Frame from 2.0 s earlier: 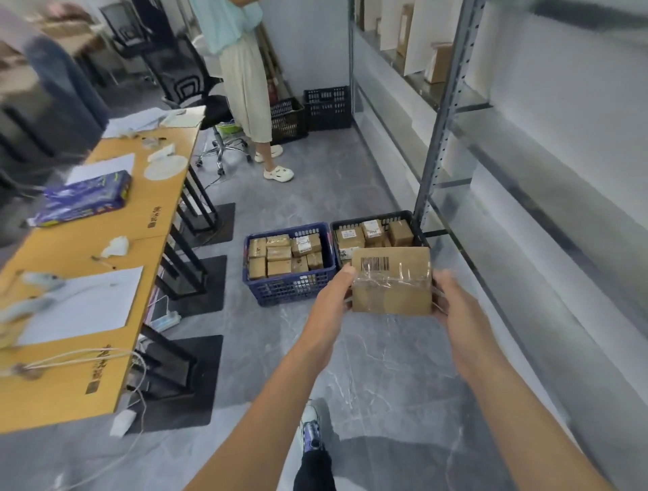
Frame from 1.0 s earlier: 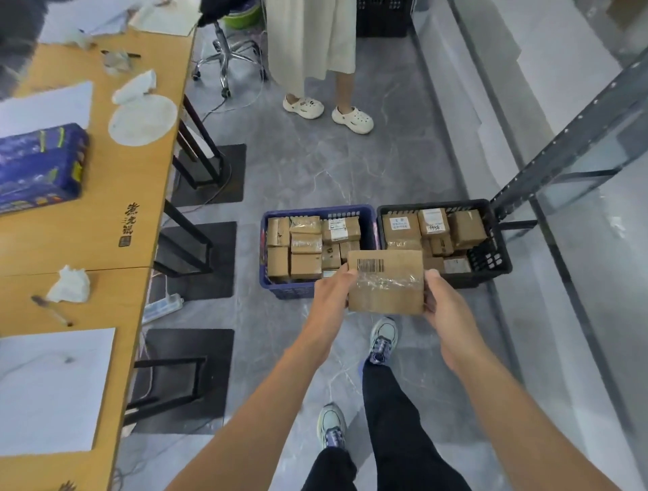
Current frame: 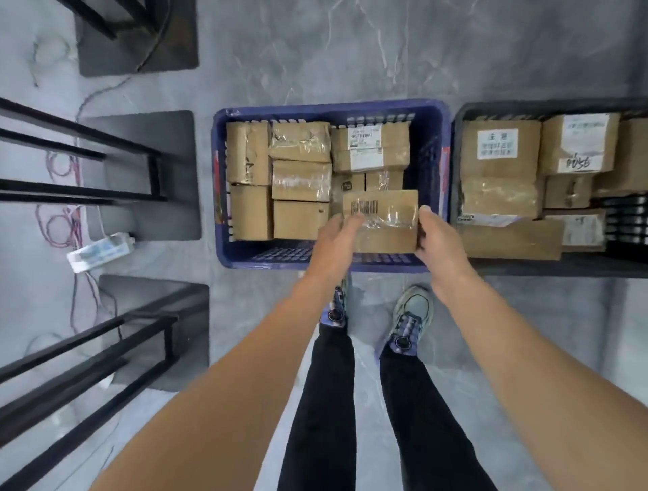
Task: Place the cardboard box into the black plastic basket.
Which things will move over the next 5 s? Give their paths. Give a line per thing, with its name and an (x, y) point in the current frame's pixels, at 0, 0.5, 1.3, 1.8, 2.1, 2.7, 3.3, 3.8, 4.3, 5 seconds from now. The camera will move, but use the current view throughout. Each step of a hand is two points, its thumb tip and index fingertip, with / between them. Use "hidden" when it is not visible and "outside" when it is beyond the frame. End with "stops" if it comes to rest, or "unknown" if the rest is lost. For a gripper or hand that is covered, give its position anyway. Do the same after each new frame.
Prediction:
taped cardboard box with printed barcode: (381, 221) (365, 193) (356, 188) (367, 197) (367, 197) (367, 197) hidden hidden hidden hidden
left hand: (368, 210)/(356, 214) (371, 185)/(348, 186) (363, 196)/(351, 188) (431, 88)/(390, 96) unknown
right hand: (423, 204)/(407, 211) (394, 181)/(384, 187) (394, 175)/(393, 184) (564, 94)/(517, 113) unknown

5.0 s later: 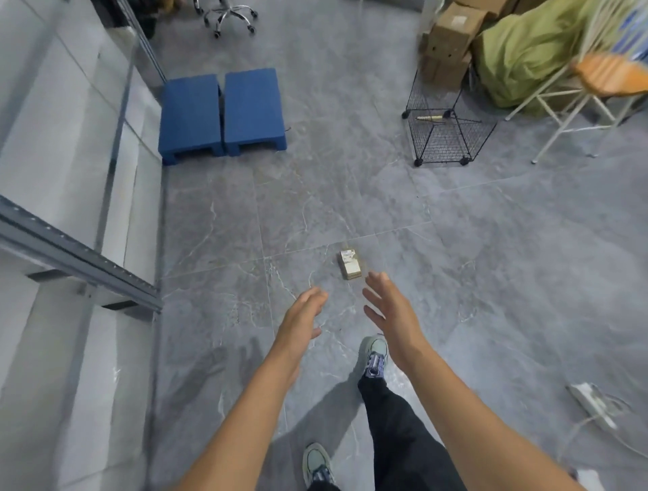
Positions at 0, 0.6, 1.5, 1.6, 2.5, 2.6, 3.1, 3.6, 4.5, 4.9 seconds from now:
small cardboard box with torn white label: (350, 263) (350, 263) (352, 264) (352, 265) (377, 175) (379, 157) (326, 92) (116, 180) outside outside
left hand: (322, 293)/(321, 285) (361, 212)/(351, 222) (356, 243)/(349, 252) (355, 245)/(350, 254) (365, 155)/(367, 162) (361, 142)/(369, 142) (296, 79)/(308, 81) (44, 206)/(67, 180) outside unknown
right hand: (380, 276)/(370, 270) (385, 224)/(381, 233) (364, 265)/(357, 270) (364, 265)/(357, 269) (402, 170)/(391, 169) (406, 150)/(394, 150) (362, 58)/(342, 78) (147, 115)/(138, 144) outside outside

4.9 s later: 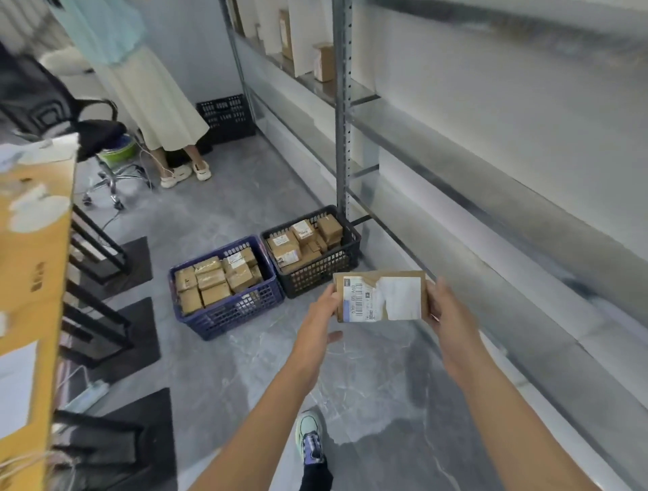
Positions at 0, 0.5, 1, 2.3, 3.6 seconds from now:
small cardboard box with torn white label: (380, 297) (317, 228) (326, 195) (314, 231) (312, 235)
left hand: (341, 289)/(353, 277) (285, 224)/(291, 226) (307, 191)/(308, 195) (307, 228)/(304, 240) (310, 233)/(304, 242)
right hand: (440, 284)/(409, 290) (354, 211)/(334, 223) (347, 184)/(337, 194) (327, 229)/(321, 228) (321, 231)/(324, 231)

